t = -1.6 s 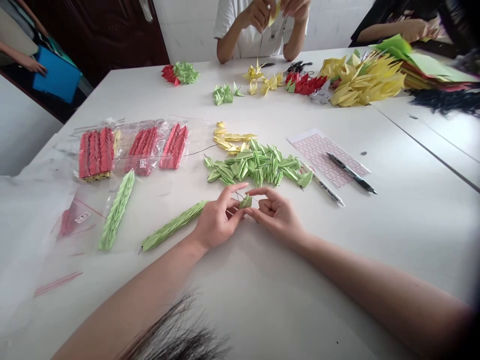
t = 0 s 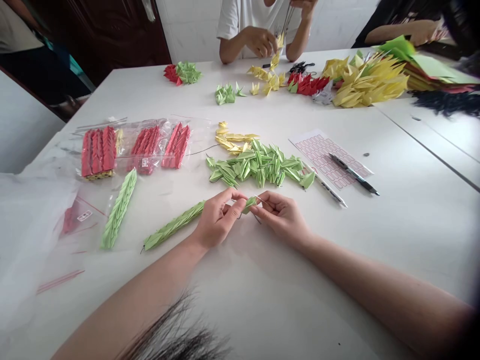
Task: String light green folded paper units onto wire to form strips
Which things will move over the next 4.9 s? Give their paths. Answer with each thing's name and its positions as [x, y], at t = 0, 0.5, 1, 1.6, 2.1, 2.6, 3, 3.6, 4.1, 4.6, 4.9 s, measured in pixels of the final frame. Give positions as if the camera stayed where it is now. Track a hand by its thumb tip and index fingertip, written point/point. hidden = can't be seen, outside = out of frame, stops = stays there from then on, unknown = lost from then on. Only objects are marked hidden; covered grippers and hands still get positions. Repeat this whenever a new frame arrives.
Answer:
left hand: [249, 204]/[247, 205] [250, 202]/[249, 215] [250, 205]/[249, 217] [252, 206]/[251, 218] [257, 208]/[252, 219] [259, 207]/[253, 220] [258, 208]/[253, 219] [257, 210]/[253, 222] [257, 209]/[249, 222] stops
right hand: [250, 205]/[254, 209] [264, 197]/[258, 193] [258, 199]/[256, 198] [254, 203]/[250, 202] [257, 205]/[251, 204] [259, 202]/[253, 202] [260, 200]/[254, 199] [270, 193]/[260, 189] [257, 202]/[255, 195] [254, 204]/[250, 205] [258, 202]/[251, 202]

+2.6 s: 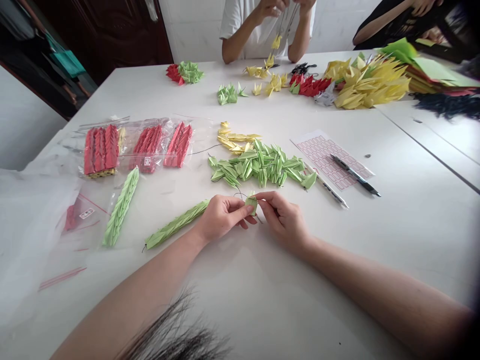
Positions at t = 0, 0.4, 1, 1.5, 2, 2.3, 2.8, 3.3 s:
right hand: [261, 201]/[255, 202] [263, 199]/[256, 199] [272, 192]/[262, 189] [260, 202]/[257, 194] [256, 203]/[252, 204] [260, 202]/[253, 202] [269, 190]/[261, 189] [263, 199]/[254, 191]

